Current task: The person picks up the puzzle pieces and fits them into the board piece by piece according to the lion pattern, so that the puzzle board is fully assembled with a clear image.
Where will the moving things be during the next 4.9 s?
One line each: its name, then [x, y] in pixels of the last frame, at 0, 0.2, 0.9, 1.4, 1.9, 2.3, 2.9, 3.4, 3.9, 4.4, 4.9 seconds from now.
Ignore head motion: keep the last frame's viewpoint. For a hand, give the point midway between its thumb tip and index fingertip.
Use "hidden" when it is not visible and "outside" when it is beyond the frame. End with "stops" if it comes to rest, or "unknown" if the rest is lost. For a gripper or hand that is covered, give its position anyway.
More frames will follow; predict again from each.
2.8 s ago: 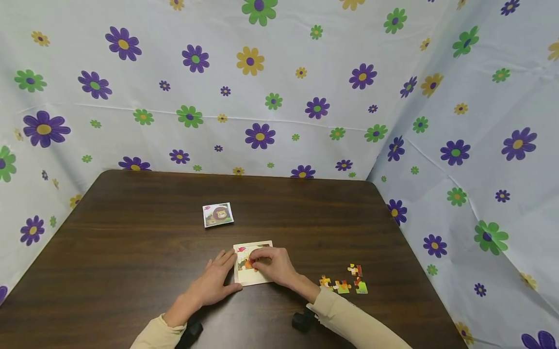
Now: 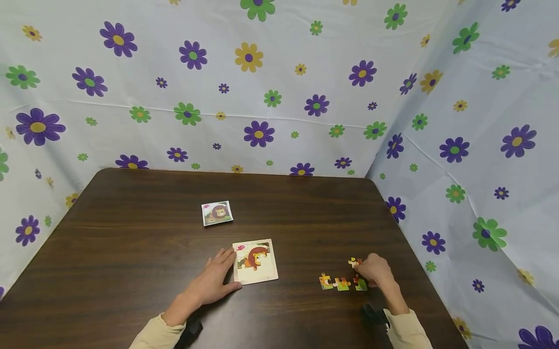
yellow and brown lion face puzzle piece: [355, 264] [355, 262] [329, 247] [272, 257] [267, 257] [264, 259] stops
right hand: [362, 274] [358, 271] [331, 252] [273, 257] [267, 257] [259, 262] [259, 263] [260, 258] [260, 265] stops

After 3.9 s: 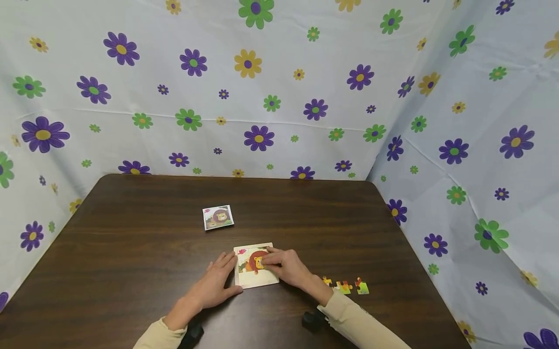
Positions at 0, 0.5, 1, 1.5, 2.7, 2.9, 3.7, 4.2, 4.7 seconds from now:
orange lion cub corner puzzle piece: [328, 282] [328, 282] [328, 282] [328, 282] [328, 282] [328, 282] [321, 278] [280, 261] [249, 271]
right hand: [261, 268] [261, 268] [263, 267] [257, 269] [310, 276] [327, 290] [321, 281] [282, 265] [251, 274]

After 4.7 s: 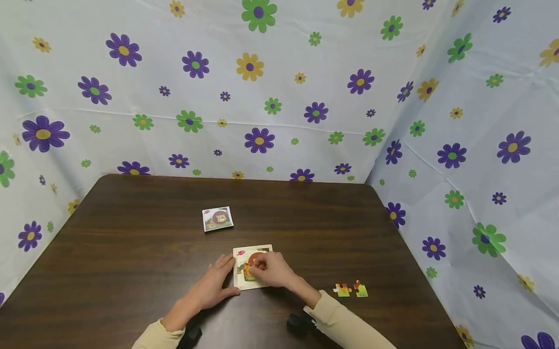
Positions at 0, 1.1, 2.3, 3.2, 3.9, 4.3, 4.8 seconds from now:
right hand: [251, 276] [239, 276] stops

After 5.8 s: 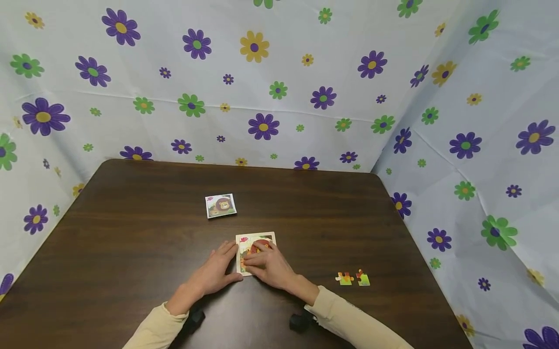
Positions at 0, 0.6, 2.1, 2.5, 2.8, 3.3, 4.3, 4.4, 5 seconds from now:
green and orange edge puzzle piece: [345, 279] [345, 279] [342, 273] [334, 257] [298, 251] [268, 259] [265, 262] [263, 262] [259, 265]
right hand: [242, 269] [246, 263] [340, 276] [331, 260] [298, 254] [269, 255] [260, 259] [257, 262] [252, 267]

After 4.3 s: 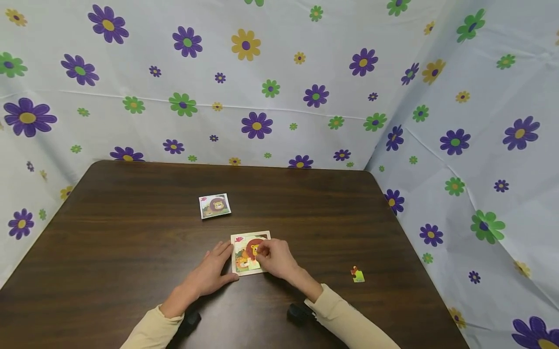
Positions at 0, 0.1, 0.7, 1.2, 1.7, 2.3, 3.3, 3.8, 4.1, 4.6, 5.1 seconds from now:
green and red corner puzzle piece: [357, 275] [357, 275] [357, 275] [357, 275] [357, 275] [357, 275] [360, 274] [359, 272] [355, 262] [315, 246] [276, 251]
right hand: [255, 259] [252, 261] [247, 266] [249, 267] [253, 266] [290, 250] [359, 278] [359, 276] [352, 267] [313, 247] [277, 254]

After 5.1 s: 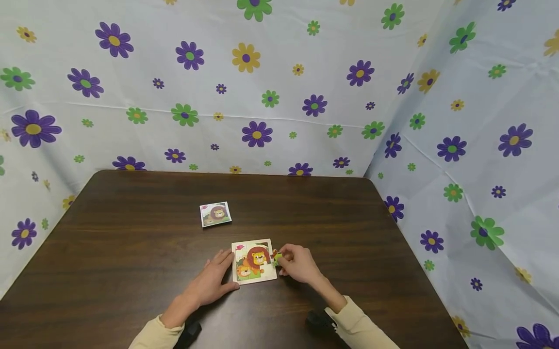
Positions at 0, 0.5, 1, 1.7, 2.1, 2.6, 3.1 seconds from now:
green and red corner puzzle piece: [277, 258] [269, 267] [268, 268] [265, 268] stops
right hand: [277, 261] [270, 269] [270, 268] [266, 268] [264, 268] [261, 271] [260, 274]

